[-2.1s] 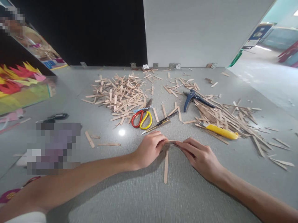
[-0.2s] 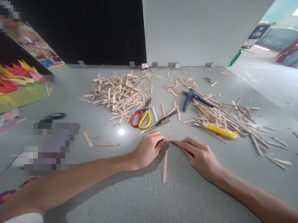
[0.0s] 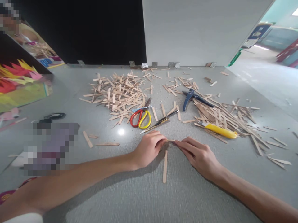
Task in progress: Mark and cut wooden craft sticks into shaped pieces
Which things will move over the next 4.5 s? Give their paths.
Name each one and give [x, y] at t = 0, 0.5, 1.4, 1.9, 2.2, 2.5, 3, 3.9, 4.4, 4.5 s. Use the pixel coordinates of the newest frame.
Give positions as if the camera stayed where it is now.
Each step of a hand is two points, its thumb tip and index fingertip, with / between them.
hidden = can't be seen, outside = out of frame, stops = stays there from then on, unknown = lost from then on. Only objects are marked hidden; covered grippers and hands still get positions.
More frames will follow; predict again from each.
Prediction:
pink craft knife: [179, 144] [179, 145] [179, 145] [179, 145] [178, 146] [179, 146] [194, 146] [190, 151] stops
wooden craft stick: [169, 141] [169, 141] [170, 140] [169, 141] [169, 142] [169, 143] [172, 142] [173, 145] stops
left hand: [166, 138]/[167, 145] [165, 137]/[167, 145] [167, 138]/[167, 145] [166, 138]/[167, 145] [165, 139]/[167, 145] [165, 138]/[167, 145] [164, 138]/[167, 143] [168, 143]/[170, 147] [170, 144]/[173, 143] [170, 144]/[174, 143]
right hand: [181, 147]/[171, 142] [181, 146]/[171, 144] [181, 145]/[171, 142] [180, 146]/[170, 144] [180, 147]/[172, 147] [179, 148]/[171, 149] [182, 144]/[182, 136] [186, 147]/[181, 152] [185, 149]/[184, 155] [185, 149]/[183, 155]

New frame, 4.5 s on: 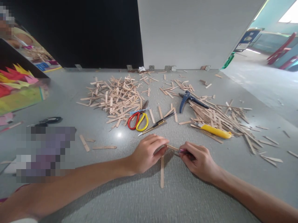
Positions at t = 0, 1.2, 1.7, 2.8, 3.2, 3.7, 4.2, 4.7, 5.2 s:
pink craft knife: [187, 153] [188, 158] [188, 156] [187, 157] [190, 150] [188, 152] [187, 153] [189, 151] [175, 149]
wooden craft stick: [171, 147] [174, 154] [172, 151] [173, 155] [171, 145] [171, 149] [172, 148] [172, 148] [164, 138]
left hand: [167, 146]/[171, 144] [168, 156]/[168, 154] [170, 164]/[170, 159] [165, 157]/[168, 165] [163, 153]/[167, 160] [167, 149]/[170, 145] [166, 147]/[171, 149] [167, 149]/[168, 151] [171, 143]/[167, 146]
right hand: [182, 150]/[180, 156] [183, 154]/[183, 163] [183, 152]/[183, 161] [181, 155]/[181, 162] [182, 147]/[185, 155] [182, 149]/[178, 155] [182, 149]/[176, 152] [183, 147]/[178, 149] [181, 153]/[178, 139]

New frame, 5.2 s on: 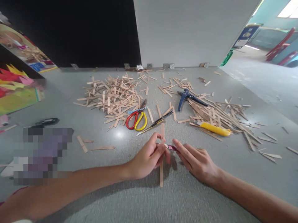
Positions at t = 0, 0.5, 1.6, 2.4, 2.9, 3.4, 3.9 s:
pink craft knife: [174, 148] [171, 145] [173, 140] [173, 140] [173, 141] [180, 144] [181, 144]
left hand: [170, 142]/[165, 145] [170, 144]/[168, 157] [170, 139]/[166, 149] [168, 138]/[169, 149] [168, 138]/[167, 147] [171, 142]/[169, 152] [170, 140]/[165, 151]
right hand: [181, 152]/[177, 138] [180, 152]/[175, 139] [184, 147]/[177, 135] [188, 149]/[178, 136] [179, 148]/[172, 134] [181, 145]/[171, 136] [182, 143]/[172, 135]

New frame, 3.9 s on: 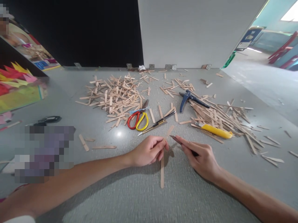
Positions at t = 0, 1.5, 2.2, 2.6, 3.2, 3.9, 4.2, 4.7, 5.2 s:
pink craft knife: [183, 145] [182, 142] [172, 141] [173, 140] [173, 141] [173, 141] [179, 135] [181, 148] [178, 150]
wooden craft stick: [167, 136] [166, 134] [166, 135] [165, 135] [166, 135] [166, 135] [166, 135] [171, 145] [173, 147]
left hand: [172, 141]/[166, 152] [170, 140]/[167, 150] [171, 140]/[166, 151] [174, 146]/[166, 150] [170, 142]/[169, 149] [170, 141]/[169, 152] [170, 140]/[169, 153] [177, 148]/[170, 163] [179, 151]/[177, 164]
right hand: [183, 145]/[173, 136] [183, 146]/[175, 134] [181, 149]/[170, 137] [180, 149]/[170, 137] [181, 149]/[170, 137] [183, 150]/[172, 136] [187, 143]/[177, 130] [175, 147]/[171, 144] [177, 147]/[174, 148]

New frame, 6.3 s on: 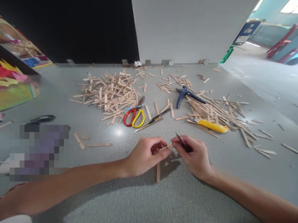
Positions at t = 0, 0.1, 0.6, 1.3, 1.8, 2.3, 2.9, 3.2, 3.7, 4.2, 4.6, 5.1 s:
pink craft knife: [182, 142] [182, 146] [186, 142] [175, 148] [172, 146] [171, 146] [176, 146] [185, 152] [179, 151] [178, 145] [171, 147] [171, 147]
wooden craft stick: [168, 147] [168, 147] [169, 144] [166, 133] [164, 134] [161, 130] [161, 131] [165, 139] [168, 144] [168, 147] [168, 151] [167, 152]
left hand: [172, 151]/[167, 153] [170, 148]/[166, 156] [172, 145]/[167, 153] [160, 141]/[159, 151] [158, 141]/[157, 148] [159, 134]/[161, 144] [157, 135]/[151, 146] [166, 143]/[169, 151] [173, 153]/[171, 161] [171, 156]/[175, 160] [173, 160]/[172, 162] [172, 160]/[171, 164]
right hand: [174, 141]/[171, 144] [172, 142]/[170, 145] [177, 140]/[176, 133] [182, 154]/[176, 138] [179, 152]/[170, 137] [179, 152]/[168, 140] [181, 149]/[172, 140] [178, 148]/[172, 145] [174, 148]/[166, 148] [173, 146]/[167, 143] [174, 150]/[172, 141] [173, 151]/[175, 137]

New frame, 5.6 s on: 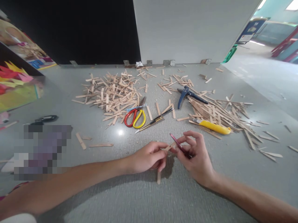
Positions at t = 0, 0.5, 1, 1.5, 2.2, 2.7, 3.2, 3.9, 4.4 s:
pink craft knife: [179, 146] [178, 146] [184, 152] [181, 153] [180, 144] [179, 143] [178, 144] [177, 144] [182, 138]
wooden craft stick: [169, 148] [166, 133] [169, 149] [160, 135] [154, 115] [152, 139] stops
wooden craft stick: [149, 113] [149, 113] [149, 113] [149, 113] [149, 113] [149, 113] hidden hidden [156, 133]
scissors with red and yellow handles: [137, 114] [137, 114] [137, 114] [137, 114] [137, 114] [137, 114] [139, 113] [134, 111] [130, 115]
left hand: [172, 153]/[178, 158] [162, 140]/[166, 148] [167, 148]/[163, 157] [166, 136]/[163, 144] [152, 119]/[153, 123] [144, 120]/[154, 120] [140, 117]/[147, 119] [145, 121]/[142, 124] [158, 132]/[153, 136]
right hand: [176, 148]/[184, 137] [180, 150]/[173, 143] [176, 151]/[177, 159] [177, 152]/[174, 152] [177, 146]/[174, 143] [177, 146]/[173, 143] [176, 147]/[171, 143] [175, 147]/[171, 143] [180, 143]/[177, 138]

